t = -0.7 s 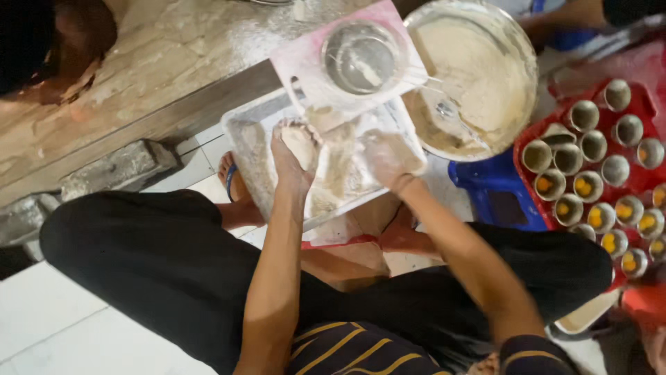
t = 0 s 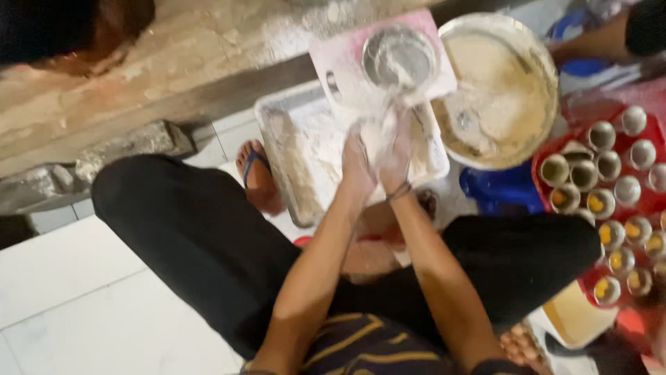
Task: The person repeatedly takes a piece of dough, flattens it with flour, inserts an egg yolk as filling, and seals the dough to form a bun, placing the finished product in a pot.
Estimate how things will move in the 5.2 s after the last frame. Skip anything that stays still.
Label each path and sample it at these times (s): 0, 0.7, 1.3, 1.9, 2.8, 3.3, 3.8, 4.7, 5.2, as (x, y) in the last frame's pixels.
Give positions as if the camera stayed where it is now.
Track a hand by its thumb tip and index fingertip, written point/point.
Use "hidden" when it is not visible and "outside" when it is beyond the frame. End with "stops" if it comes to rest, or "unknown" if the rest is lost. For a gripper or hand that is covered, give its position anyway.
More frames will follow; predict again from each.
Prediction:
piece of white dough: (375, 139) (369, 146) (319, 125) (370, 135) (369, 140) (365, 136) (390, 109) (406, 102) (407, 105)
left hand: (363, 124)/(375, 126) (360, 126)/(371, 138) (310, 113)/(323, 113) (358, 124)/(368, 124) (352, 114)/(367, 108) (355, 119)/(371, 113) (384, 67)/(385, 69) (402, 68)/(357, 39) (392, 91)/(412, 87)
right hand: (394, 115)/(385, 98) (390, 126)/(388, 105) (345, 158)/(342, 158) (373, 167)/(371, 133) (374, 143)/(376, 119) (375, 152)/(363, 123) (389, 165)/(390, 155) (395, 140)/(393, 121) (415, 135)/(420, 121)

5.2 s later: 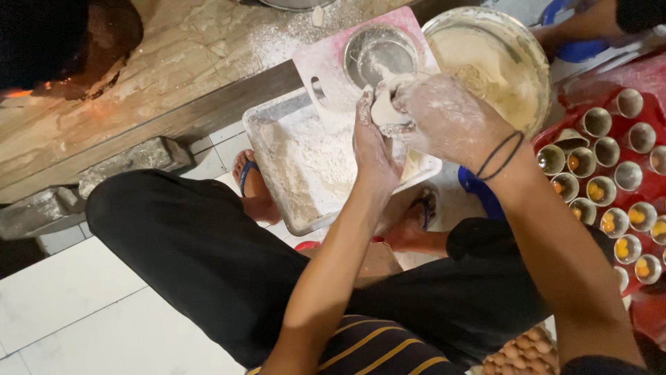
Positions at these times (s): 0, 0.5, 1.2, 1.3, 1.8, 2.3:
piece of white dough: (389, 106) (379, 106) (432, 124) (429, 124) (416, 136) (420, 139)
small metal cup with egg yolk: (581, 161) (581, 161) (581, 161) (581, 161) (590, 146) (463, 115)
left hand: (373, 94)/(394, 88) (374, 98)/(380, 95) (421, 111)/(430, 107) (418, 112)/(427, 109) (402, 121)/(412, 122) (402, 124)/(414, 123)
right hand: (400, 136)/(404, 121) (444, 137)/(452, 130) (552, 166)/(605, 150) (554, 166)/(612, 146) (570, 159)/(594, 142) (457, 157)/(470, 90)

